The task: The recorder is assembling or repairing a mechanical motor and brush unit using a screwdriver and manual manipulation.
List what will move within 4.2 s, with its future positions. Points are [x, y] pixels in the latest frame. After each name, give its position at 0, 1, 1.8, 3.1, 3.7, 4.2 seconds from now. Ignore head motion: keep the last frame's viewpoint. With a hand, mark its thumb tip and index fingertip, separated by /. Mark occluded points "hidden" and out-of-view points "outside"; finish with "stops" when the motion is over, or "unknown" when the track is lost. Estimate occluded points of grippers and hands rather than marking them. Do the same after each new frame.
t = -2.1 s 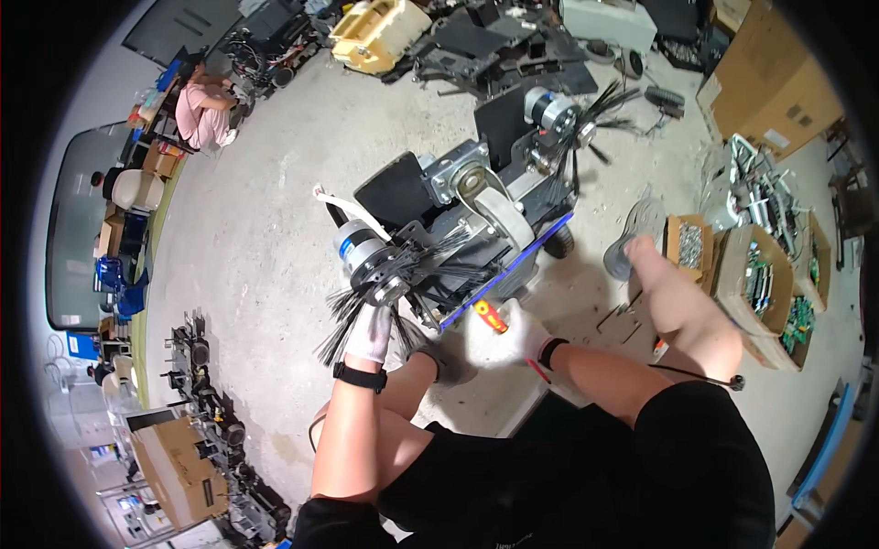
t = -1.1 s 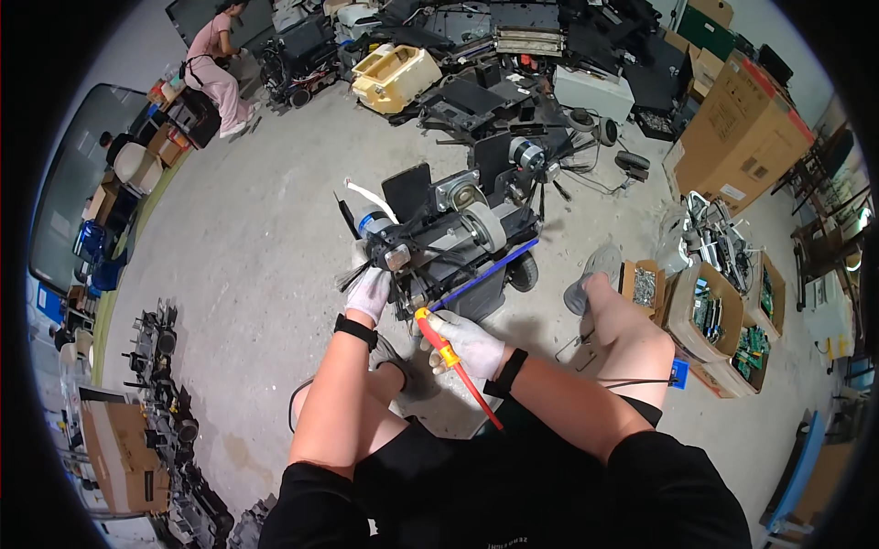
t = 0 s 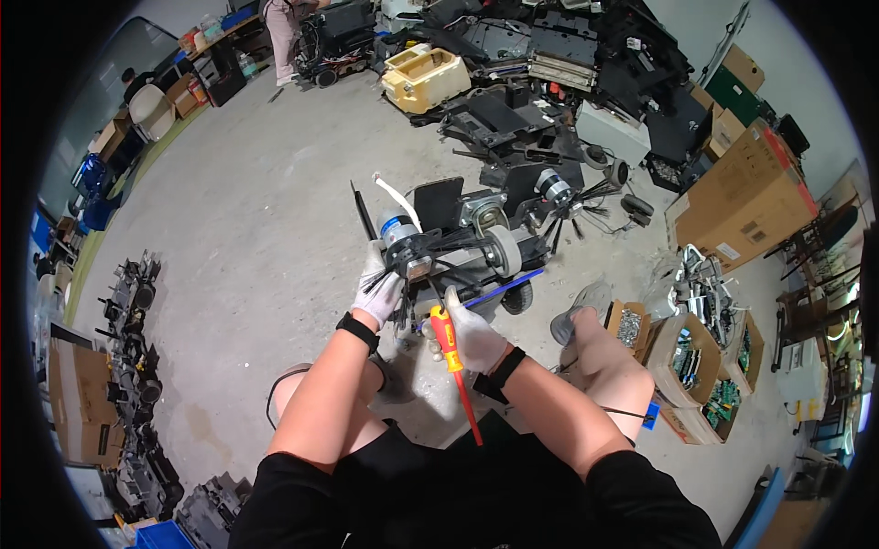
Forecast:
red and yellow screwdriver: [456, 368] [483, 357] [493, 363] [473, 322] [498, 355] [444, 377]
left hand: [404, 275]/[398, 257] [423, 259]/[405, 243] stops
right hand: [438, 300]/[429, 319] [445, 274]/[447, 307] [428, 295]/[446, 312] [458, 310]/[466, 284] [467, 330]/[480, 313] [453, 299]/[450, 314]

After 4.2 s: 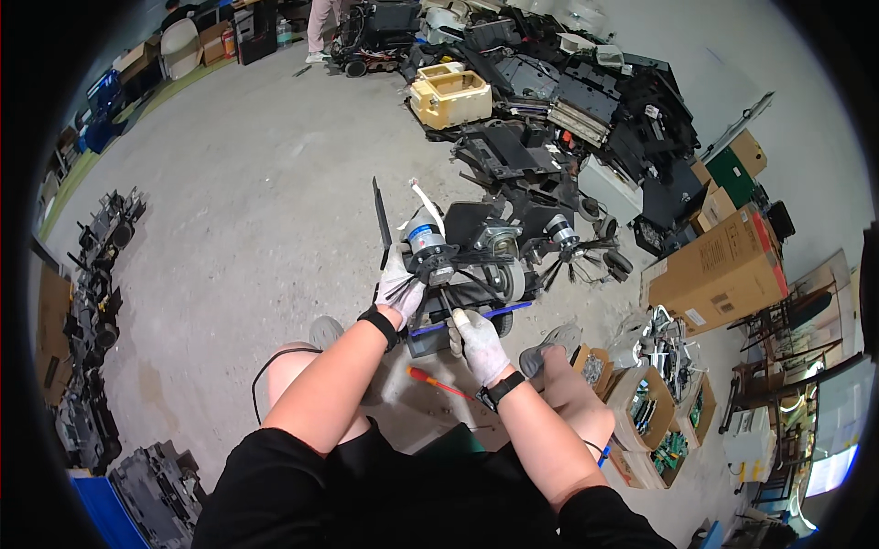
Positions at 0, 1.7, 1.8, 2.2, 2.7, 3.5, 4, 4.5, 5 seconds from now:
right hand: [453, 312]/[446, 326] [455, 309]/[451, 327] [455, 310]/[452, 327] [446, 306]/[447, 325] [450, 304]/[441, 324] [450, 316]/[458, 297] [485, 292]/[456, 296] [448, 315]/[450, 295] [453, 316]/[456, 303]

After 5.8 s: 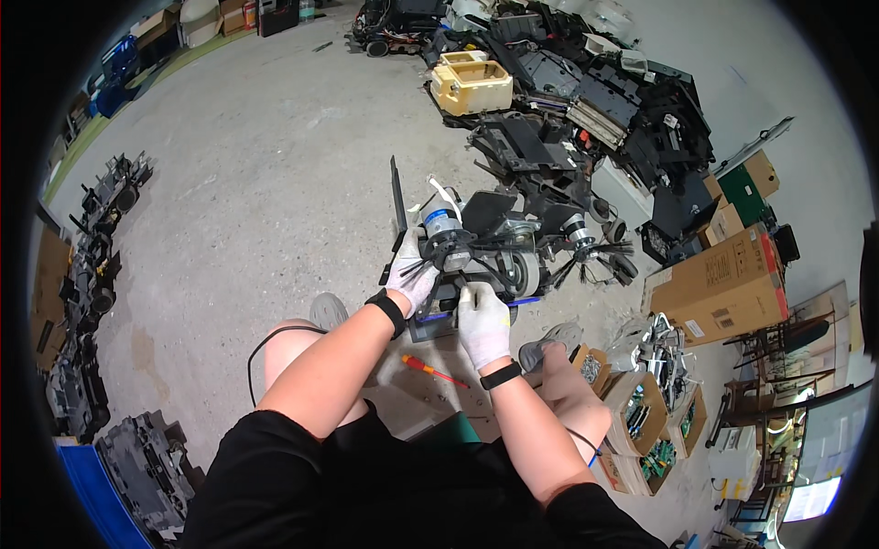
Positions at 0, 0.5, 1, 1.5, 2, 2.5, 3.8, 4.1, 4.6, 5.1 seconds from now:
motor with black bristle brush: [445, 236] [447, 237] [444, 233] [443, 232] [444, 231] [445, 233] [446, 233] [460, 238] [443, 255] [431, 253]
black hex key: [463, 280] [461, 279] [461, 278] [461, 284] [459, 282] [450, 287] [480, 264] hidden hidden hidden
left hand: [446, 255]/[434, 235] [453, 251]/[438, 231] [441, 254]/[431, 232] [442, 256]/[430, 232] [442, 254]/[433, 232] [441, 256]/[430, 235] [449, 251]/[437, 234] [448, 256]/[438, 236] [431, 274]/[429, 237] [433, 248]/[428, 238]
right hand: [468, 288]/[455, 289] [472, 300]/[459, 283] [470, 297]/[458, 286] [457, 312]/[467, 286] [459, 302]/[467, 283] [457, 310]/[450, 300] [480, 270]/[499, 263] [438, 268]/[455, 266] [459, 305]/[480, 271] [514, 311]/[509, 304]

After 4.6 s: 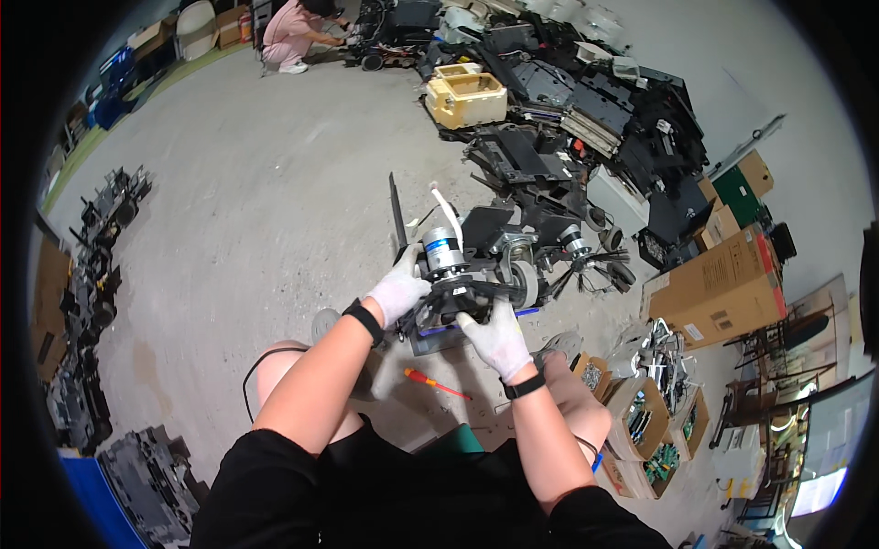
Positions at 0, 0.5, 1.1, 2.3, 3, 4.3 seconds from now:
motor with black bristle brush: [446, 268] [434, 266] [417, 262] [415, 251] [420, 264] [419, 264]
black hex key: hidden hidden [500, 282] [446, 314] [446, 306] [425, 307]
left hand: [434, 287]/[432, 250] [436, 261]/[431, 251] [406, 246]/[418, 255] [405, 232]/[423, 245] [411, 241]/[425, 250] [413, 245]/[423, 257]
right hand: [462, 316]/[482, 282] [517, 321]/[511, 315] [528, 279]/[533, 274] [435, 330]/[431, 328] [450, 310]/[430, 315] [421, 329]/[414, 324]

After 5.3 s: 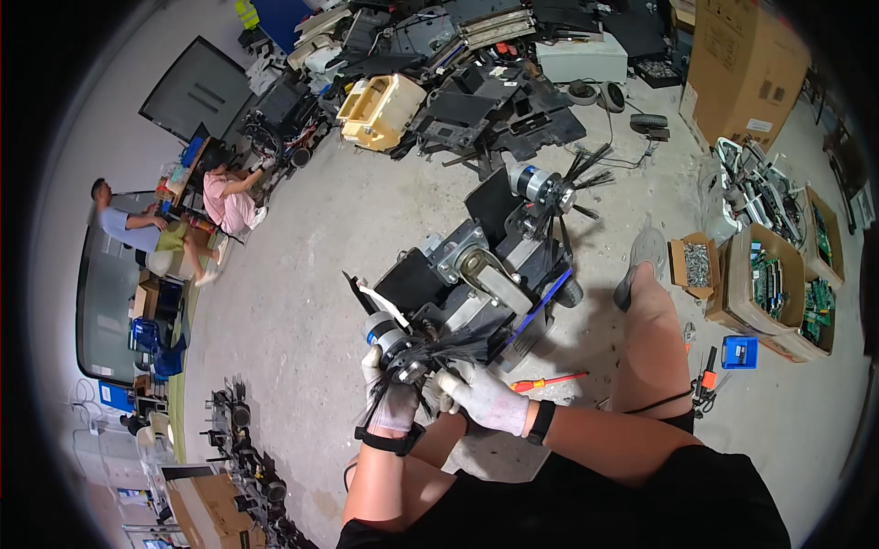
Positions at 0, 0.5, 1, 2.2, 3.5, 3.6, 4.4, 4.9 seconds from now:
right hand: [442, 379]/[433, 379] [445, 397]/[435, 360] [455, 395]/[447, 367] [447, 395]/[442, 396] [462, 396]/[433, 386] [461, 397]/[433, 386] [449, 379]/[450, 360] [457, 398]/[440, 379]

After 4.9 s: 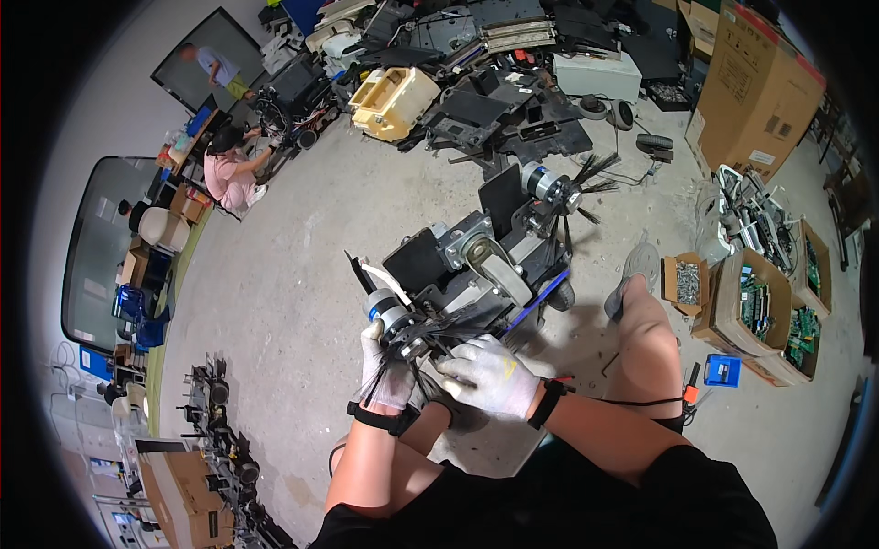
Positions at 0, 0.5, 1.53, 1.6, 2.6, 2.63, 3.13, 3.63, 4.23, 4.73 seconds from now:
motor with black bristle brush: [397, 327] [397, 326] [395, 325] [395, 325] [399, 324] [399, 323] [399, 324] [398, 323] [401, 323] [422, 308]
black hex key: [434, 357] [428, 357] [429, 353] [428, 353] [453, 349] [451, 348] [442, 352] hidden hidden hidden
left hand: [375, 319]/[401, 313] [376, 318]/[406, 313] [374, 318]/[400, 309] [373, 317]/[399, 309] [378, 316]/[403, 306] [378, 317]/[402, 307] [378, 318]/[405, 308] [377, 320]/[407, 311] [381, 315]/[409, 308] [416, 309]/[412, 300]
right hand: [452, 383]/[437, 362] [459, 385]/[434, 370] [453, 371]/[440, 355] [451, 372]/[438, 353] [472, 351]/[454, 360] [470, 350]/[453, 360] [458, 358]/[452, 351] [454, 374]/[437, 352] [498, 362]/[484, 345] [434, 327]/[446, 273]

